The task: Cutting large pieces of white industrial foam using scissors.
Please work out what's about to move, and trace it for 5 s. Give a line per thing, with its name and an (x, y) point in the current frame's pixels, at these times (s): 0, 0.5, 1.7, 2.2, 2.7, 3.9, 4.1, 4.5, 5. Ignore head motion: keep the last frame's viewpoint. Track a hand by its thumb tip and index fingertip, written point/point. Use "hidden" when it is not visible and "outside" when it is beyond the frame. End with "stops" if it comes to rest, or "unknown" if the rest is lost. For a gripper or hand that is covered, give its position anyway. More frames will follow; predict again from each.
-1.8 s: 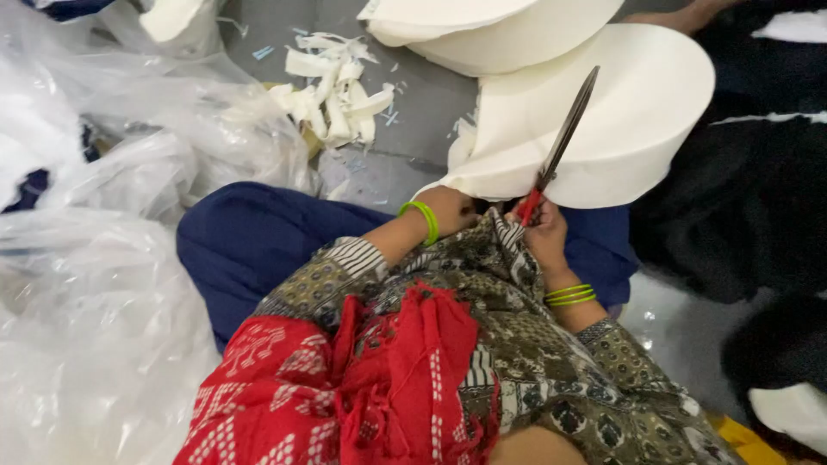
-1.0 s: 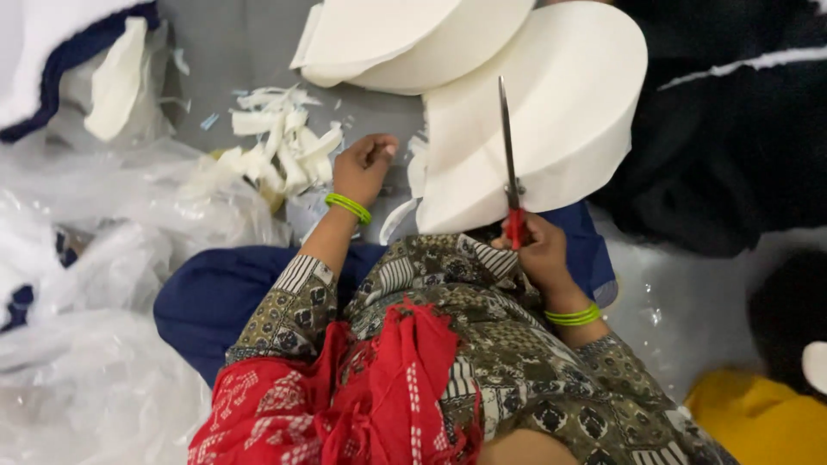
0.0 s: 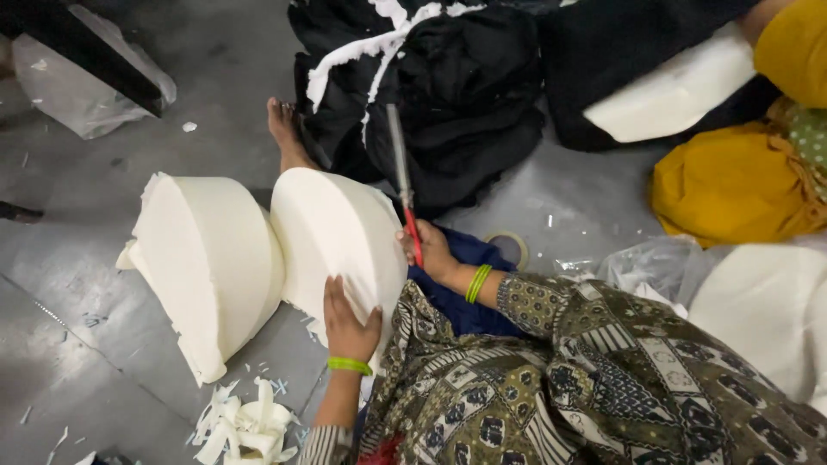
red-handled scissors: (407, 198) (380, 213) (405, 214) (393, 234) (381, 236) (359, 241) (362, 239) (368, 253) (347, 247)
large rounded white foam piece: (339, 252) (328, 260) (159, 404) (206, 395) (191, 414) (167, 302) (167, 301) (161, 294) (161, 294)
left hand: (378, 307)/(335, 278) (388, 295)/(331, 278) outside (246, 458)/(253, 433) (269, 451)/(290, 416) (226, 385)/(229, 372) (236, 396)/(249, 384) (256, 413)/(263, 407) (232, 423)/(243, 417)
right hand: (398, 233)/(404, 236) (378, 247)/(385, 253) (428, 225)/(426, 229) (430, 235)/(440, 238) (422, 237)/(431, 235) (383, 257)/(401, 249) (383, 255)/(396, 251) (386, 268)/(400, 263) (434, 255)/(449, 212)

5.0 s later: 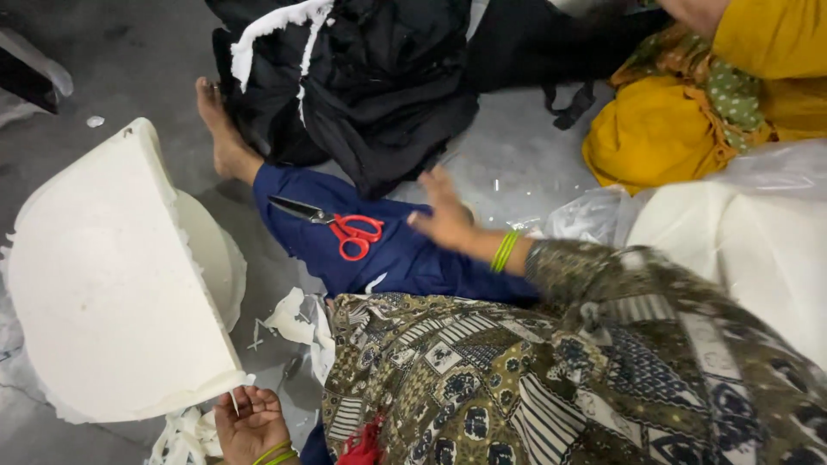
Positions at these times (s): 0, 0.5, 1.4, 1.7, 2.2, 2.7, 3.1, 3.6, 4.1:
red-handled scissors: (327, 218) (327, 218) (327, 218) (327, 218) (327, 218) (327, 218) (327, 218) (327, 218) (371, 227)
left hand: (213, 409)/(225, 402) (208, 415)/(216, 408) (242, 359)/(250, 354) (252, 362)/(255, 357) (260, 358)/(263, 354) (329, 379)/(329, 373) (333, 371)/(339, 369) (256, 434)/(292, 386) (272, 413)/(250, 407)
right hand: (411, 218)/(423, 171) (582, 81)/(629, 32) (218, 300)/(220, 283) (251, 436)/(246, 409) outside outside (394, 327)/(373, 319) (432, 274)/(419, 264) (422, 205)/(414, 203)

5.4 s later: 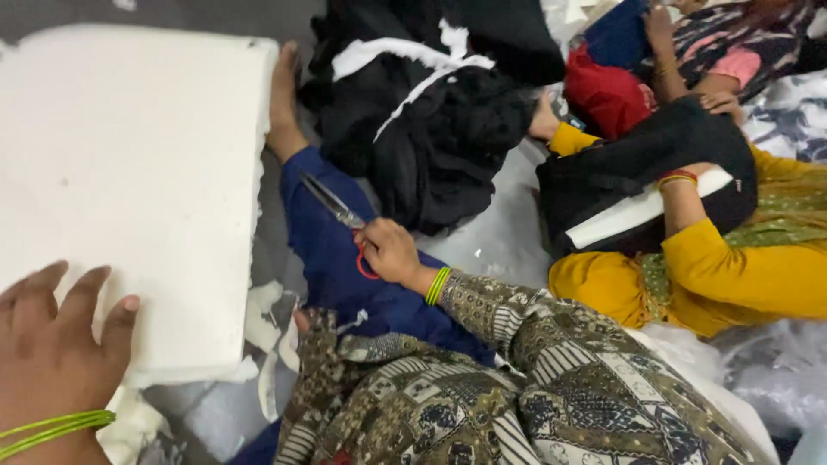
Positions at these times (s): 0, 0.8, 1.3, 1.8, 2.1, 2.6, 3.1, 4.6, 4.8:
red-handled scissors: (354, 223) (336, 230) (331, 228) (338, 228) (343, 228) (341, 222) (342, 219) (208, 417) (205, 421)
left hand: (125, 311)/(94, 293) (64, 392)/(30, 372) (78, 410)/(68, 392) (143, 339)/(94, 324) (180, 329)/(135, 315) (181, 362)/(144, 351) (196, 386)/(194, 389) (206, 366)/(202, 375) (205, 367)/(203, 375)
right hand: (369, 245)/(364, 240) (340, 253)/(339, 250) (330, 252)/(330, 251) (335, 253)/(336, 249) (339, 256)/(340, 252) (336, 253)/(347, 239) (360, 250)/(378, 238) (315, 382)/(317, 374) (313, 381)/(316, 376)

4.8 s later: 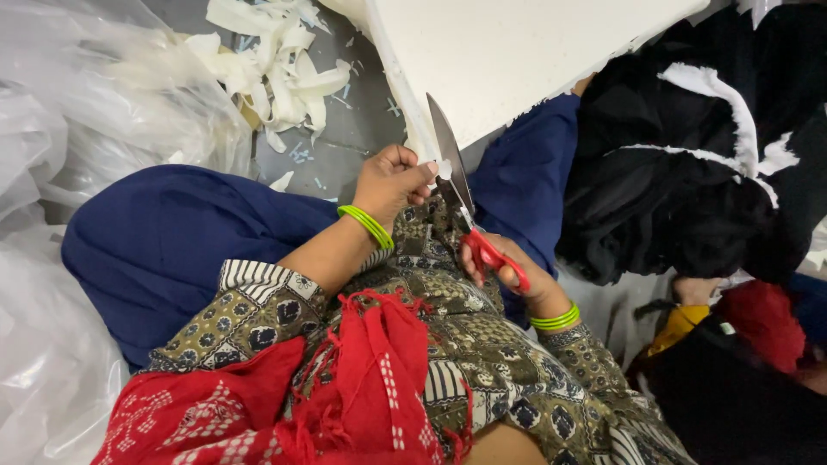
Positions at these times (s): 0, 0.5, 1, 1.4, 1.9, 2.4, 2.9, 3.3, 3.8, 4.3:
red-handled scissors: (465, 220) (457, 215) (450, 175) (440, 158) (447, 203) (396, 218) (383, 231) (402, 218) (420, 202) (403, 162)
thin white foam strip: (416, 129) (414, 123) (410, 112) (415, 108) (416, 80) (343, 103) hidden hidden hidden hidden
left hand: (431, 167)/(417, 167) (430, 165)/(420, 165) (428, 158)/(419, 161) (438, 164)/(432, 169) (405, 129)/(402, 120) (322, 118)/(303, 107) (227, 55)/(204, 10) (322, 24)/(314, 2) (354, 42)/(337, 5) (362, 46)/(360, 46)
right hand: (512, 272)/(465, 257) (484, 267)/(464, 261) (492, 226)/(447, 222) (461, 202)/(444, 211) (468, 246)/(434, 248) (399, 256)/(407, 248) (386, 267)/(394, 260) (422, 260)/(414, 250) (464, 258)/(416, 245) (449, 206)/(407, 212)

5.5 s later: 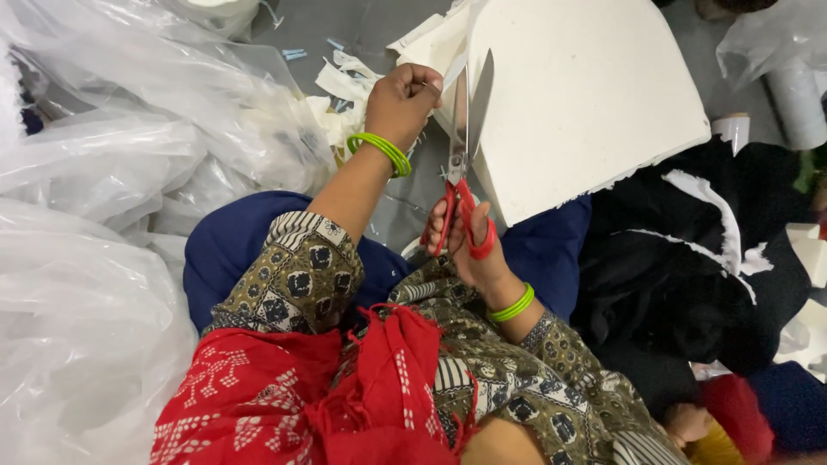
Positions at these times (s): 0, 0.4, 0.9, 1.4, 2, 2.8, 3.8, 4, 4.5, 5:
red-handled scissors: (457, 168) (463, 117) (459, 128) (466, 112) (476, 71) (493, 68) (498, 53) (490, 110) (435, 224) (444, 287)
thin white foam strip: (452, 71) (469, 58) (457, 63) (473, 45) (502, 17) (604, 16) (505, 16) (552, 18) (479, 94) (513, 181)
left hand: (438, 82)/(438, 83) (443, 79)/(438, 72) (440, 76)/(436, 69) (437, 64)/(437, 53) (440, 62)/(440, 49) (428, 45)/(433, 29) (413, 45)/(419, 29) (409, 40)/(412, 28) (377, 67)/(346, 34) (392, 96)/(390, 79)
right hand: (491, 206)/(440, 213) (496, 145)/(443, 163) (472, 158)/(443, 171) (500, 138)/(444, 148) (501, 97)/(452, 106) (518, 94)/(462, 97) (505, 79)/(472, 87) (515, 148)/(461, 149) (470, 249)/(440, 261) (447, 319)/(458, 316)

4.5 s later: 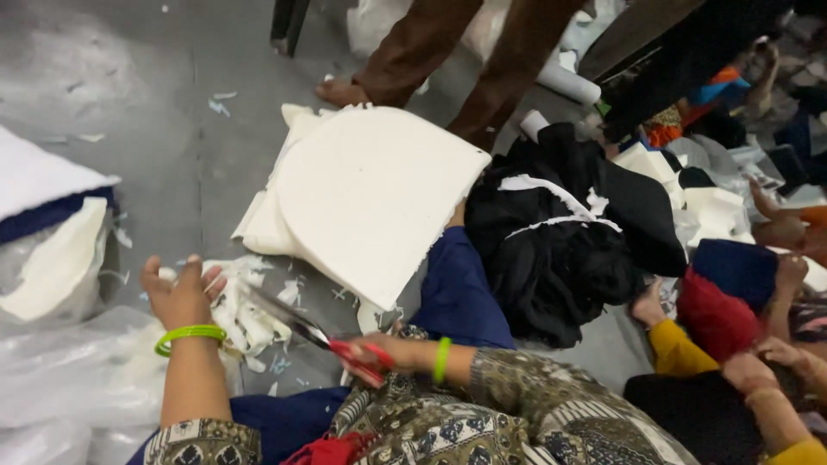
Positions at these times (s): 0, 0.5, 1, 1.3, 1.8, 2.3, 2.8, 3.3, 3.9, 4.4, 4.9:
red-handled scissors: (320, 340) (380, 379) (360, 374) (357, 389) (353, 396) (372, 406) (384, 403) (434, 405) (467, 388) (454, 375) (451, 370)
large rounded white foam piece: (375, 194) (375, 194) (363, 179) (370, 189) (390, 200) (377, 234) (384, 283) (367, 281) (355, 290) (359, 282) (355, 287)
thin white foam strip: (174, 274) (256, 300) (256, 300) (256, 300) (256, 300) (256, 300) (256, 300) hidden hidden hidden hidden
left hand: (196, 263)/(159, 257) (226, 272)/(222, 259) (242, 219)/(255, 226) (224, 206)/(249, 203) (290, 209)/(267, 193) (363, 318)/(343, 299) (364, 358)/(364, 352) (276, 342)/(284, 336) (292, 328)/(298, 319) (316, 330)/(308, 312) (333, 332)/(320, 310)
right hand: (359, 338)/(350, 364) (400, 406)/(412, 394) (384, 399)/(389, 388) (375, 412)/(387, 404) (370, 414)/(381, 406) (386, 417)/(393, 410) (408, 422)/(413, 409) (481, 419)/(468, 426) (536, 378)/(488, 424) (519, 353)/(488, 409) (511, 352)/(479, 407)

